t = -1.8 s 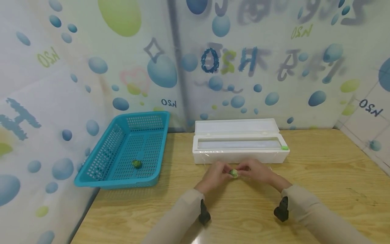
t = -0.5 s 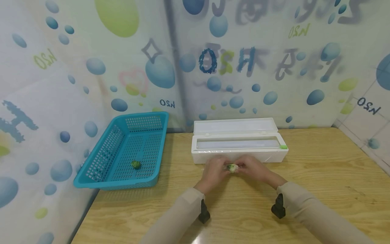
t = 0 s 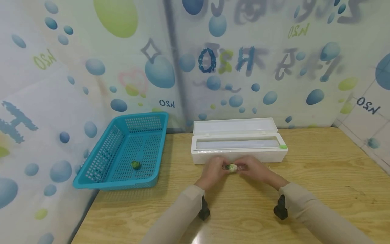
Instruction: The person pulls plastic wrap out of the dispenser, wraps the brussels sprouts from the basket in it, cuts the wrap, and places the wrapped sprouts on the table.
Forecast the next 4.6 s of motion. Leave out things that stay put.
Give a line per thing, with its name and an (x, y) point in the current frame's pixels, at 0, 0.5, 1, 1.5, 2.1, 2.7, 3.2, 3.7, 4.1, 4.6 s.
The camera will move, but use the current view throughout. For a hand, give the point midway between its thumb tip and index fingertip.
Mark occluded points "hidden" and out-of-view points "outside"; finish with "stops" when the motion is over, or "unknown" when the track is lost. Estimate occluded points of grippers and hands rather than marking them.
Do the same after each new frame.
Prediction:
sheet of clear plastic wrap: (235, 167) (237, 167) (241, 168) (249, 171) stops
left hand: (226, 169) (225, 169) (225, 166) (238, 155) (252, 149) (271, 145) (279, 147) (279, 147) (276, 148) (274, 148)
right hand: (231, 170) (237, 167) (250, 160) (272, 146) (274, 147) stops

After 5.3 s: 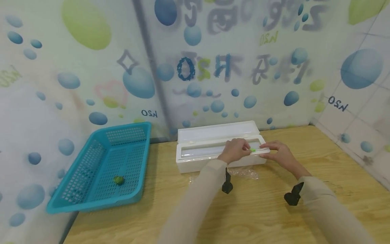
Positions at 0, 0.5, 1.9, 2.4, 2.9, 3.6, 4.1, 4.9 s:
sheet of clear plastic wrap: (237, 172) (237, 172) (237, 172) (237, 172) (237, 172) (237, 172) (237, 172) (219, 183)
green slide cutter: (252, 150) (240, 152) (202, 156) (197, 156) (185, 157) (181, 158) stops
left hand: (247, 150) (235, 152) (197, 157) (191, 158) (177, 159) (177, 159) (188, 161) (188, 173)

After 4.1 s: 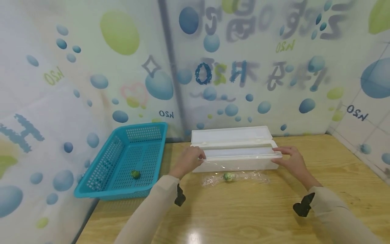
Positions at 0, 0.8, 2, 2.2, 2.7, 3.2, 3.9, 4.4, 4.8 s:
brussels sprout: (229, 177) (229, 177) (229, 178) (228, 179) (229, 180) (227, 180) (233, 181) (235, 190) (232, 193)
sheet of clear plastic wrap: (236, 176) (236, 175) (237, 178) (237, 179) (238, 180) (234, 179) (239, 185) (241, 198) (238, 203)
left hand: (201, 160) (201, 172) (203, 183) (203, 184) (201, 180) (219, 180) (228, 179) (232, 185) (228, 189)
right hand: (270, 155) (272, 162) (269, 179) (269, 180) (271, 177) (242, 174) (233, 181) (236, 193) (233, 198)

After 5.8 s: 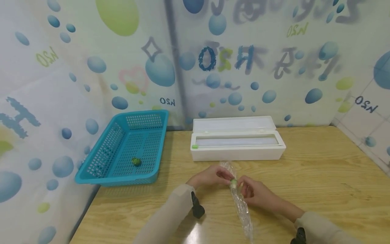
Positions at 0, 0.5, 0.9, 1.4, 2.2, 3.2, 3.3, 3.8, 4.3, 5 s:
sheet of clear plastic wrap: (239, 197) (238, 196) (239, 195) (231, 183) (233, 177) stops
right hand: (237, 195) (232, 194) (233, 194) (232, 187) (235, 184) (234, 175) (234, 175) (232, 181) (233, 179) (233, 177)

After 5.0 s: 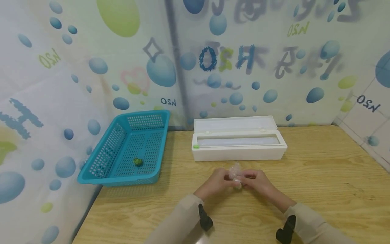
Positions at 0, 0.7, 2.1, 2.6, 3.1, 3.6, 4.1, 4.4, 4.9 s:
sheet of clear plastic wrap: (236, 176) (236, 177) (233, 180) (235, 185) stops
left hand: (235, 185) (230, 181) (228, 176) (228, 177) (228, 177) (230, 182) stops

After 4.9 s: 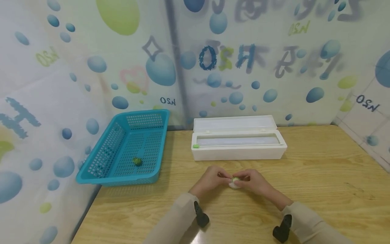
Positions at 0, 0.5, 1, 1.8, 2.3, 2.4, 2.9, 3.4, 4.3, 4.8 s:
brussels sprout: (235, 181) (235, 181) (235, 181) (235, 183) (249, 176) (255, 175) (283, 169) (296, 166) stops
sheet of clear plastic wrap: (235, 184) (234, 183) (235, 183) (235, 184) (248, 178) (255, 176) (282, 170) (295, 167) stops
left hand: (229, 180) (227, 178) (229, 179) (229, 182) (242, 177) (248, 174) (274, 167) (287, 165) (290, 166) (281, 162)
right hand: (231, 179) (232, 181) (231, 180) (231, 182) (245, 173) (251, 171) (279, 165) (294, 163) (297, 163) (298, 154)

